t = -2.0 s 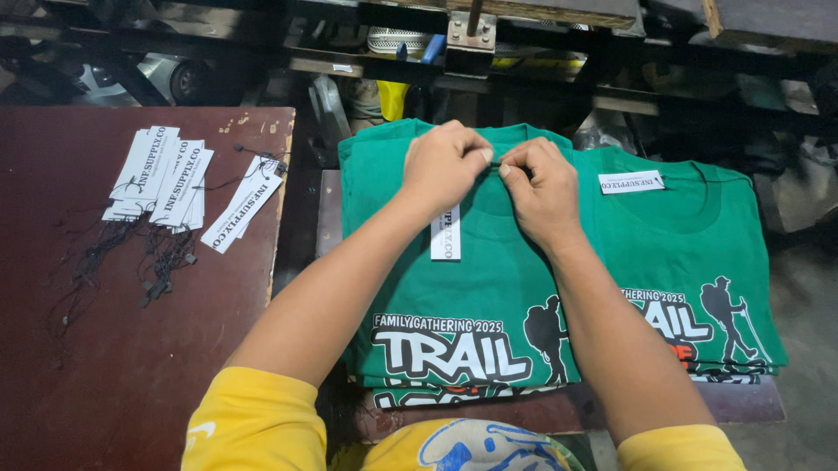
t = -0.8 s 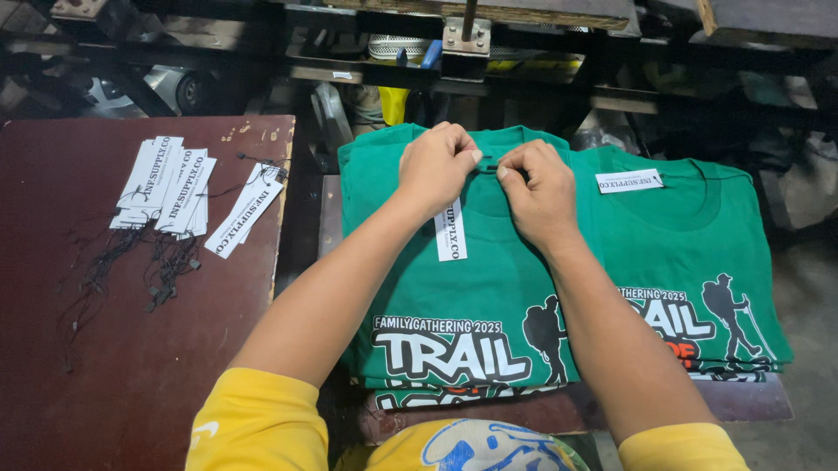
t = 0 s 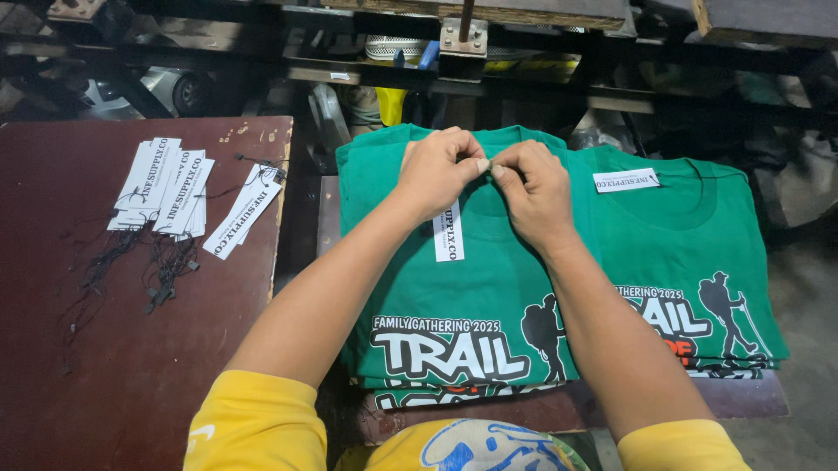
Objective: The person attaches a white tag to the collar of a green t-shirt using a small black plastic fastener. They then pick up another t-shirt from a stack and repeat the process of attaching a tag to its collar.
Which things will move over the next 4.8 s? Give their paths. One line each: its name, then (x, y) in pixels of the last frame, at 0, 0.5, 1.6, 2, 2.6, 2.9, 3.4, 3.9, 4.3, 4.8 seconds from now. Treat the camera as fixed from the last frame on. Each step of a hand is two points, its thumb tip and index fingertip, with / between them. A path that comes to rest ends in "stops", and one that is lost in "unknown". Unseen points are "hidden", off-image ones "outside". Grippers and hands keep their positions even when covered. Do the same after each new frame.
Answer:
small black plastic fastener: (490, 167) (490, 169) (483, 151) (482, 147) (482, 154) (486, 162) (488, 161) stops
left hand: (482, 163)/(478, 167) (483, 165)/(479, 170) (468, 147)/(465, 155) (468, 145)/(466, 152) (463, 146)/(465, 155) (463, 148)/(466, 156) (468, 150)/(468, 158) (470, 151)/(469, 157) (478, 164)/(476, 168) (481, 162)/(477, 167)
right hand: (494, 164)/(495, 170) (494, 164)/(495, 172) (492, 158)/(498, 157) (495, 147)/(496, 148) (491, 160)/(494, 157) (496, 163)/(497, 152) (500, 167)/(502, 169) (495, 160)/(498, 163) (499, 148)/(497, 149) (501, 161)/(500, 166)

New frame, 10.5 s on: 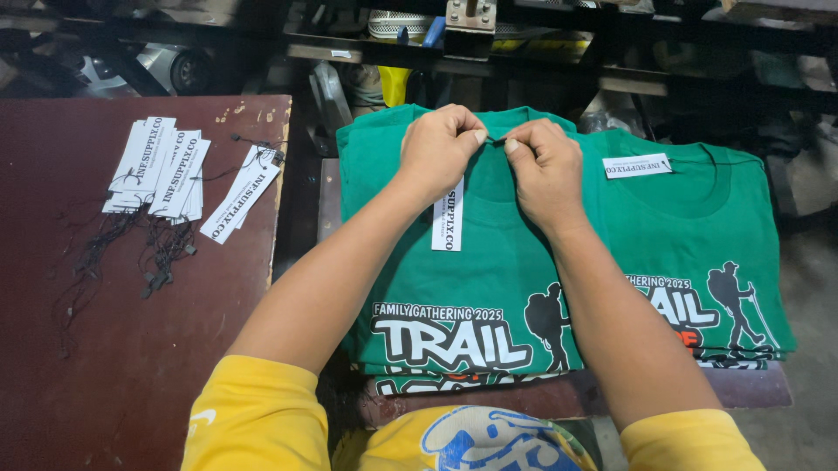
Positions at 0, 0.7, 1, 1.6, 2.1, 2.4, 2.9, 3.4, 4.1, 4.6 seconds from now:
right hand: (510, 138)/(511, 151) (509, 140)/(511, 154) (507, 143)/(503, 142) (498, 143)/(497, 149) (497, 148)/(502, 147) (497, 150)/(501, 148) (500, 137)/(498, 149) (507, 134)/(503, 135) (501, 148)/(504, 145) (500, 146)/(504, 143)

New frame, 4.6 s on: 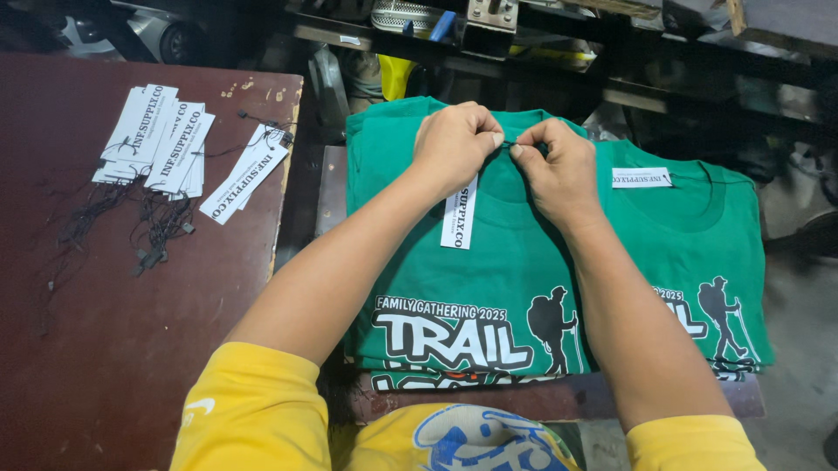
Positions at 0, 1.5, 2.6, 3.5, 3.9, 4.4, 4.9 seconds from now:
left hand: (495, 136)/(497, 142) (501, 140)/(498, 147) (501, 145)/(501, 146) (497, 141)/(500, 137) (500, 141)/(501, 141) (503, 146)/(501, 146) (509, 152)/(512, 145)

